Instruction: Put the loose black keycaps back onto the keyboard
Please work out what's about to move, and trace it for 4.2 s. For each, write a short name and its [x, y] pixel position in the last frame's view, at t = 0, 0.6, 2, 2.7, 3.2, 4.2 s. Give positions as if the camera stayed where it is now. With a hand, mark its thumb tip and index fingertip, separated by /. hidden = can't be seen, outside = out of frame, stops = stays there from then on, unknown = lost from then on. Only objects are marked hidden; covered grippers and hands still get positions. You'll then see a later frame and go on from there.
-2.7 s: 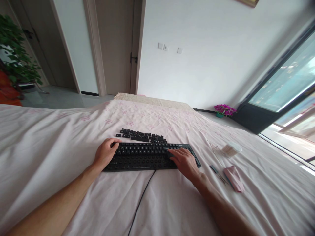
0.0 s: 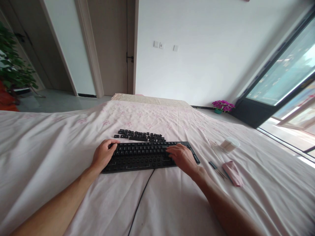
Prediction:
black keyboard: [149, 156] [149, 156] [149, 156] [149, 156] [149, 156] [156, 157]
right hand: [171, 154]/[166, 152] [170, 155]/[165, 152] [170, 155]/[165, 154] [178, 155]/[167, 152] [177, 158]/[167, 157] [192, 143]/[191, 146]

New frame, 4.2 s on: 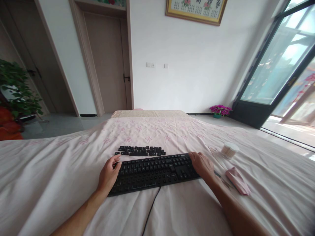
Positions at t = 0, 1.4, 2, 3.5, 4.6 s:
wide black keycap: [117, 153] [117, 153] [110, 153] [117, 183] [117, 178]
left hand: [120, 162]/[120, 156] [116, 160]/[117, 156] [112, 155]/[112, 149] [114, 184]/[113, 187] [115, 157]/[115, 157]
right hand: [191, 153]/[191, 156] [191, 153]/[190, 153] [191, 153]/[190, 152] [116, 188]/[113, 185] [134, 151]/[131, 151]

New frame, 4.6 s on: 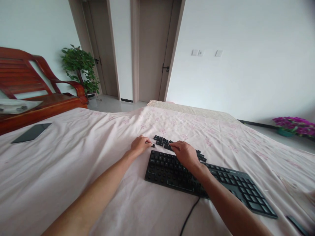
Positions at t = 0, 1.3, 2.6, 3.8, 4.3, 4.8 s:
small black keycap: hidden [163, 136] [158, 141] [153, 165] stops
left hand: [151, 145]/[151, 145] [149, 140]/[149, 142] [156, 138]/[155, 140] [151, 149]/[154, 149] stops
right hand: [173, 146]/[169, 145] [163, 133]/[161, 133] [158, 139]/[157, 140] [154, 167]/[153, 166] [156, 166]/[155, 168] [155, 167]/[155, 169]

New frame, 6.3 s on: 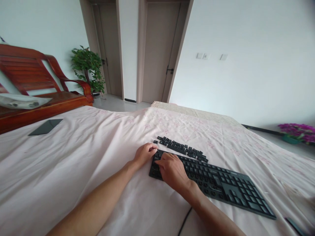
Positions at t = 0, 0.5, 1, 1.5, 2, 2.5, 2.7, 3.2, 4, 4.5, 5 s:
small black keycap: hidden hidden [165, 137] [157, 145] [159, 146] [164, 160] [163, 163] [162, 163] [162, 163] [162, 163] hidden
left hand: [155, 150]/[158, 149] [155, 149]/[159, 149] [156, 148]/[158, 147] [156, 142]/[155, 142] [159, 142]/[157, 144] [156, 144]/[157, 144] [156, 147]/[157, 146] [156, 149]/[158, 147] stops
right hand: [162, 164]/[158, 167] [171, 136]/[169, 136] [166, 135]/[166, 135] [157, 143]/[157, 145] [161, 145]/[160, 147] [166, 160]/[164, 161] [165, 166]/[165, 168] [164, 165]/[164, 169] [165, 168]/[163, 169] [168, 168]/[165, 170] [172, 136]/[172, 138]

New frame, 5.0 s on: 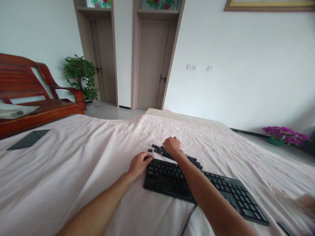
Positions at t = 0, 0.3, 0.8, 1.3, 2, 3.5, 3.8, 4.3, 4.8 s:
small black keycap: hidden [163, 147] [152, 154] [157, 157] [162, 161] [160, 174] [160, 173] hidden hidden
left hand: [151, 159]/[153, 158] [151, 158]/[153, 157] [152, 152]/[151, 155] [155, 153]/[154, 155] [161, 158]/[159, 159] [150, 156]/[150, 157] stops
right hand: [166, 144]/[166, 146] [165, 144]/[164, 145] [155, 154]/[154, 156] [158, 156]/[156, 158] [164, 161]/[163, 164] [164, 180]/[161, 182] [164, 184]/[161, 186] [171, 151]/[166, 150] [165, 146]/[166, 147]

